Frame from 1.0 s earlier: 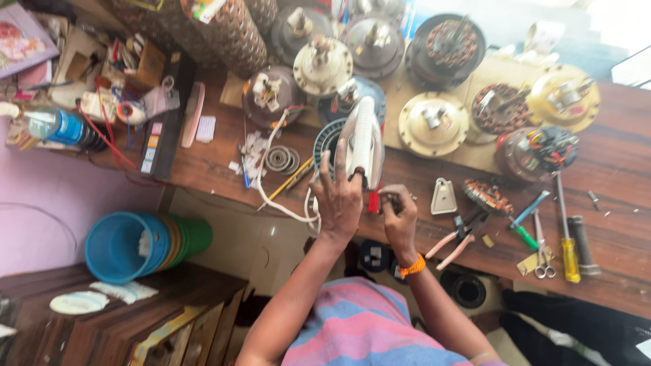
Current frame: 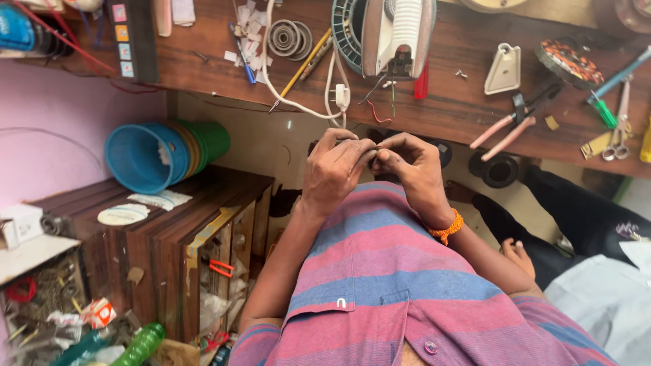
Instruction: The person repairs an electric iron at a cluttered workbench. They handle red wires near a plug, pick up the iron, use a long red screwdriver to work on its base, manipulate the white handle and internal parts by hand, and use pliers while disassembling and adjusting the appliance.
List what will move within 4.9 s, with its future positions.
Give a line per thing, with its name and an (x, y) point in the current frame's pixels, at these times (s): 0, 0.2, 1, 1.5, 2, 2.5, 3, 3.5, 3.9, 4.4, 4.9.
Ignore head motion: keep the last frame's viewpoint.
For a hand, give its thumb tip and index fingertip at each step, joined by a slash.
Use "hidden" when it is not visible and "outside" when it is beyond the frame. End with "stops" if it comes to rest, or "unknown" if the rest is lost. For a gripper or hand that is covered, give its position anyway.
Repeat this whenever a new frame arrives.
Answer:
white plastic iron end cover: (503, 70) (503, 70) (503, 70) (503, 70) (503, 70) (503, 70) (503, 70) (503, 70) (503, 70) (503, 70) (518, 61)
short thin dark wire: (374, 149) (372, 152) (307, 167) (301, 169) (316, 162) (304, 171) (312, 154) (318, 161) (312, 176) (310, 165) (311, 158)
left hand: (371, 155)/(371, 143) (363, 157)/(366, 144) (304, 172)/(299, 166) (303, 170)/(295, 166) (308, 170)/(306, 161) (298, 173)/(297, 165) (301, 150)/(312, 148) (313, 161)/(318, 152) (315, 176)/(317, 165) (308, 178)/(314, 154) (313, 196)/(318, 170)
right hand: (382, 152)/(378, 149) (385, 147)/(381, 150) (323, 166)/(321, 172) (312, 173)/(316, 168) (325, 170)/(328, 163) (311, 180)/(314, 173) (320, 161)/(322, 161) (325, 166)/(332, 163) (323, 182)/(328, 176) (448, 116)/(450, 121) (487, 67)/(541, 51)

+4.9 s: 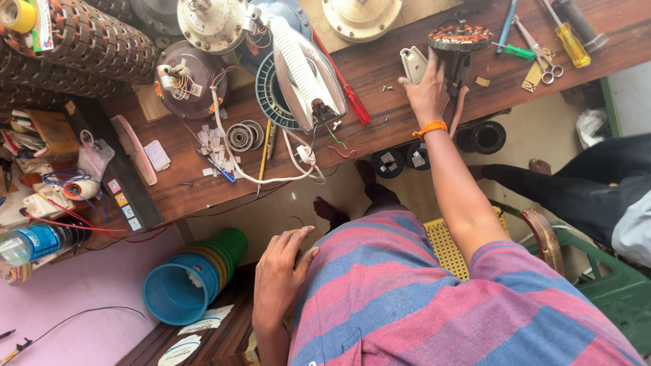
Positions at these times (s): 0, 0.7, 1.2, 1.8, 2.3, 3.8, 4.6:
white plastic iron end cover: (413, 64) (381, 172) (328, 210) (323, 217) (333, 222) (293, 230) (300, 231)
left hand: (316, 251)/(309, 227) (349, 200)/(340, 179) (336, 208)/(324, 182) (324, 212)/(316, 197) (325, 221)/(321, 205) (305, 225)/(291, 208) (305, 220)/(294, 214)
right hand: (402, 77)/(432, 45) (411, 154)/(362, 163) (350, 223)/(340, 177) (340, 228)/(340, 180) (360, 222)/(334, 196) (321, 232)/(305, 195) (319, 225)/(301, 195)

